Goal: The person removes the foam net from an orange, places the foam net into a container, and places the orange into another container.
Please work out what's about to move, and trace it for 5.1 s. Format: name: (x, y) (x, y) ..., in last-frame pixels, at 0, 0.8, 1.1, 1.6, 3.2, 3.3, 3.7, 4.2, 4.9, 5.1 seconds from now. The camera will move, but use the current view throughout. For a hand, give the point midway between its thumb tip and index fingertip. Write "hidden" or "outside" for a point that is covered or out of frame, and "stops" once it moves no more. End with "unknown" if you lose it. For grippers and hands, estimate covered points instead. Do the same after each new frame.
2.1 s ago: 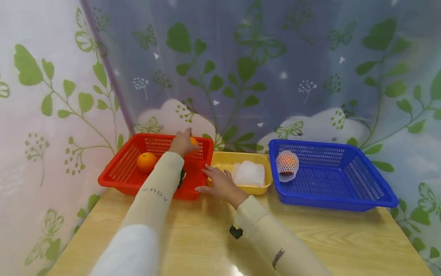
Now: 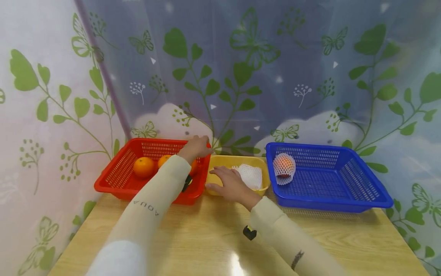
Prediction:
orange: (284, 166) (284, 166) (284, 166) (284, 166) (282, 165) (283, 165) (288, 159) (286, 163) (282, 170) (275, 178)
white foam net: (284, 169) (284, 169) (284, 169) (284, 169) (282, 167) (282, 167) (286, 163) (285, 166) (283, 174) (276, 181)
left hand: (211, 146) (241, 155) (251, 159) (269, 171) (278, 185) (277, 185) (277, 185) (277, 185) (262, 162) (260, 166)
right hand: (209, 177) (252, 168) (268, 165) (287, 153) (281, 162) (280, 162) (284, 155) unknown

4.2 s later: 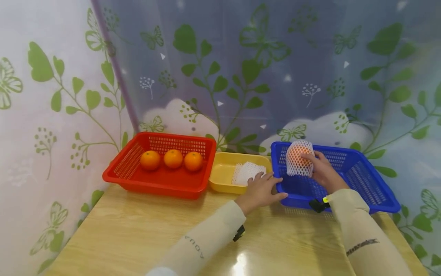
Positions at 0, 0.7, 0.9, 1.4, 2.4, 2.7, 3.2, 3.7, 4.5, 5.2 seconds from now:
orange: (290, 162) (285, 168) (278, 175) (254, 196) (245, 223) (245, 222) (242, 222) (240, 221) (241, 224) (239, 225)
white foam net: (290, 165) (286, 171) (278, 178) (254, 199) (244, 227) (243, 227) (242, 226) (240, 223) stops
left hand: (281, 184) (267, 160) (264, 163) (251, 189) (245, 214) (244, 214) (242, 213) (239, 208) stops

